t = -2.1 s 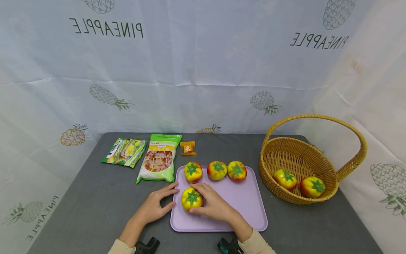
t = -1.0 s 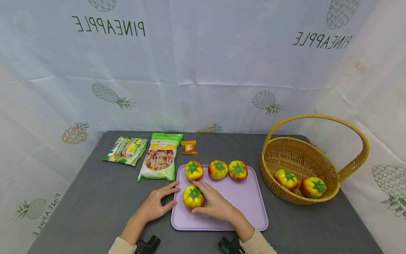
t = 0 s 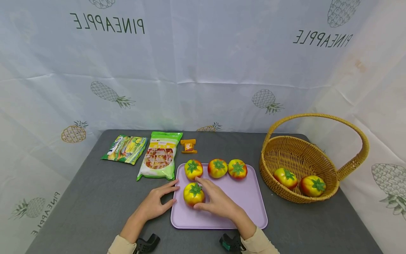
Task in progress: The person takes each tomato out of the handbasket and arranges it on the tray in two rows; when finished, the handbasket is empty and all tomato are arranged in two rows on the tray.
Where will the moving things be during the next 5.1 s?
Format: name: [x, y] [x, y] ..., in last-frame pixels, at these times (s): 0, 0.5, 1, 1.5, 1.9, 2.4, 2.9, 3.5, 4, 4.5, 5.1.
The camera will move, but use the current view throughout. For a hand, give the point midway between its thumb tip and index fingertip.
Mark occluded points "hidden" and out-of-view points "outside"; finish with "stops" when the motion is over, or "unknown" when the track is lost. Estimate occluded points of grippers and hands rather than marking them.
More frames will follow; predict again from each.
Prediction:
yellow-red tomato: [285, 178] [285, 178] [285, 178] [285, 178] [285, 178] [285, 178] [285, 178] [285, 178] [286, 178] [289, 172] [270, 178]
right hand: [193, 194] [209, 184] [251, 171] [289, 158] [297, 157] [292, 164] [287, 173] [287, 177] [286, 176] [291, 169] [273, 175]

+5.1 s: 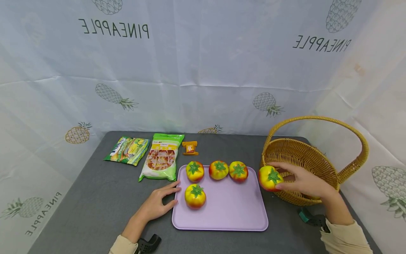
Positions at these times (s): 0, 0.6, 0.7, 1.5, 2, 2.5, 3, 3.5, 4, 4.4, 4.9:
yellow-red tomato: [270, 179] [237, 192] [232, 194] [221, 197] stops
right hand: [273, 176] [239, 191] [235, 192] [223, 195] [223, 195] [224, 196] [233, 194] [265, 188] [304, 179] [317, 180] [315, 185]

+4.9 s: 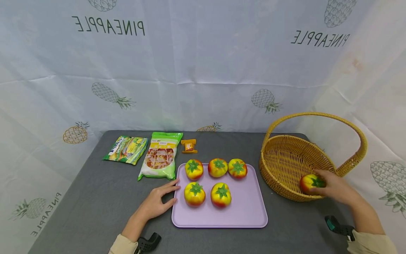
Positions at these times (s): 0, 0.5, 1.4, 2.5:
yellow-red tomato: [311, 184] [309, 183] [291, 172] [246, 195]
right hand: [314, 181] [310, 182] [291, 172] [244, 195]

